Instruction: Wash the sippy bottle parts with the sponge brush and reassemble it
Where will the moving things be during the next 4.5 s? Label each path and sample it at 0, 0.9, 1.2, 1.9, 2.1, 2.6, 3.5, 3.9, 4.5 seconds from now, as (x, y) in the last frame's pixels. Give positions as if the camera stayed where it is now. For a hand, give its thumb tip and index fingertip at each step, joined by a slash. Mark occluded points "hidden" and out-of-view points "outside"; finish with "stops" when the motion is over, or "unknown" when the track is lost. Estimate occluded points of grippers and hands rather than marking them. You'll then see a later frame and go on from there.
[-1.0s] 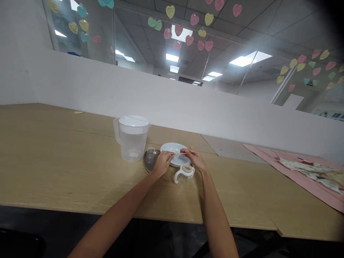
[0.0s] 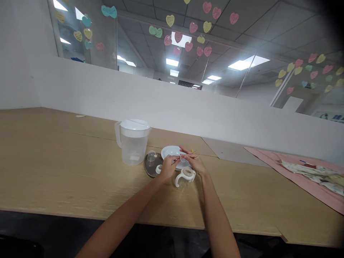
clear straw with disc and white weight: (179, 157) (181, 157) (181, 156) (181, 157) (181, 158) (182, 160) (172, 161) (176, 159) (183, 161)
thin wire straw brush: (183, 156) (185, 153) (184, 154) (187, 153) (186, 153) (190, 153) (185, 156) (182, 157) (177, 160)
left hand: (180, 159)/(182, 158) (182, 158)/(185, 157) (184, 158)/(186, 155) (181, 159)/(183, 159) (182, 160)/(184, 162) (182, 162)/(183, 163) (175, 160)/(175, 159) (175, 160)/(174, 160) (160, 161)/(163, 159)
right hand: (185, 156)/(182, 157) (185, 154)/(183, 155) (184, 156)/(183, 155) (190, 149)/(190, 152) (191, 148)/(190, 150) (197, 145)/(197, 147) (191, 155)/(190, 154) (178, 160)/(177, 157) (184, 160)/(182, 159)

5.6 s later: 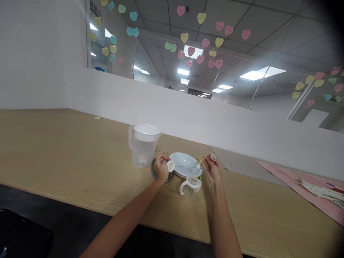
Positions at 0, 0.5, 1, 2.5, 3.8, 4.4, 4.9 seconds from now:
white screw collar with nipple: (170, 166) (171, 163) (172, 161) (184, 166) (183, 165) (194, 163) (200, 169)
clear straw with disc and white weight: (206, 159) (199, 165) (193, 181) (191, 184) (191, 184) hidden hidden
left hand: (164, 162)/(166, 160) (166, 161)/(167, 159) (170, 159)/(169, 157) (182, 165)/(182, 163) (187, 170)/(184, 160) (192, 183)/(196, 171) (196, 189)/(199, 182)
right hand: (205, 158)/(208, 156) (199, 163)/(199, 160) (200, 173)/(192, 161) (187, 164)/(185, 161) (188, 161)/(188, 159) (198, 158)/(197, 156) (202, 161)/(200, 158)

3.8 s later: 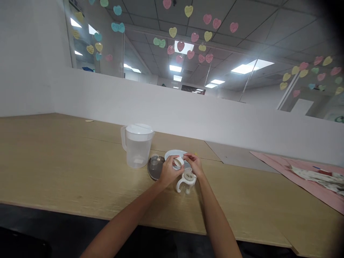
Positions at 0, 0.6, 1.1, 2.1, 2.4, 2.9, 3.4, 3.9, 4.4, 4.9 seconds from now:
white screw collar with nipple: (179, 162) (190, 160) (195, 164) (191, 168) (187, 170) (184, 172) stops
left hand: (183, 166)/(180, 157) (188, 179)/(191, 167) (192, 185)/(196, 177) (186, 174)/(183, 167) (187, 176)/(183, 166) (189, 181)/(183, 163) (189, 181)/(182, 167) stops
right hand: (184, 157)/(184, 156) (194, 154)/(192, 152) (197, 156)/(195, 154) (194, 162)/(192, 160) (192, 164)/(189, 161) (186, 169)/(182, 161) (190, 160)/(185, 156) (189, 172)/(183, 158) (186, 174)/(181, 161) (187, 175)/(183, 168)

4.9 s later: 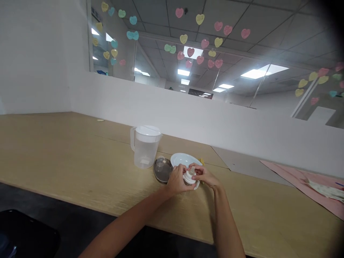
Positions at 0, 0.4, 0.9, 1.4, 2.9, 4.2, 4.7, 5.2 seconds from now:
clear dome bottle cap: (161, 163) (161, 163) (162, 160) (195, 171) (192, 172) (191, 171) (193, 167) (197, 165)
left hand: (195, 184)/(188, 171) (179, 167)/(177, 159) (167, 160)/(169, 154) (194, 175)/(199, 167) (191, 180)/(191, 163) (193, 182)/(189, 170) (193, 182)/(188, 166) (192, 182)/(188, 164)
right hand: (193, 179)/(189, 171) (192, 179)/(188, 169) (192, 179)/(187, 165) (192, 179)/(189, 162) (197, 175)/(191, 162) (190, 178)/(188, 166) (195, 173)/(192, 163) (197, 170)/(194, 160)

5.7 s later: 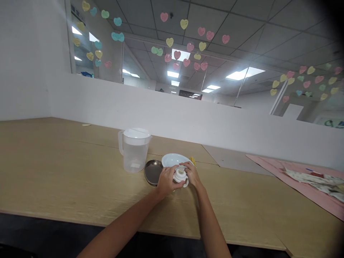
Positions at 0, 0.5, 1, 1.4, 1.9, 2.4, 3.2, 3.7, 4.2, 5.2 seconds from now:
white screw collar with nipple: (181, 174) (181, 173) (181, 174) (181, 173) (181, 173) (180, 171) (199, 157) (193, 158) (185, 163) (183, 168)
left hand: (183, 181)/(179, 167) (182, 182)/(179, 168) (183, 183)/(181, 168) (182, 184)/(178, 166) (183, 183)/(178, 166) (183, 183)/(178, 167) (183, 184)/(178, 167) (183, 183)/(179, 168) (184, 182)/(182, 170) (174, 168)/(178, 169)
right hand: (186, 170)/(179, 165) (186, 164)/(184, 170) (180, 177)/(179, 172) (189, 167)/(190, 161) (184, 175)/(181, 160) (184, 173)/(180, 166) (198, 161)/(201, 157) (191, 161)/(197, 158) (181, 167)/(185, 161) (181, 169)/(183, 167)

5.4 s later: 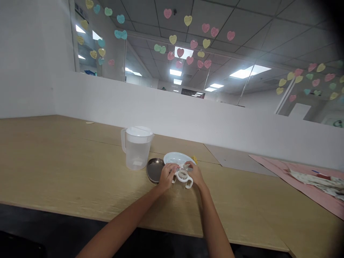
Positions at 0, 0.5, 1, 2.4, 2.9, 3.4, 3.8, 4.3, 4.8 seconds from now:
clear plastic pitcher with white lid: (138, 148) (138, 148) (138, 148) (138, 148) (138, 148) (138, 148) (147, 144) (151, 146) (152, 147)
white screw collar with nipple: (186, 167) (188, 158) (181, 167) hidden hidden hidden hidden hidden hidden
left hand: (176, 167)/(180, 168) (177, 168)/(177, 160) (182, 172)/(184, 164) (173, 166)/(170, 166) (148, 146)/(124, 144) (148, 146)/(125, 141) (158, 151)/(143, 140) (160, 155)/(155, 143) (162, 157)/(161, 146)
right hand: (183, 169)/(185, 165) (187, 163)/(192, 159) (183, 171)/(187, 167) (186, 168)/(186, 168) (192, 165)/(190, 166) (196, 165)/(193, 166) stops

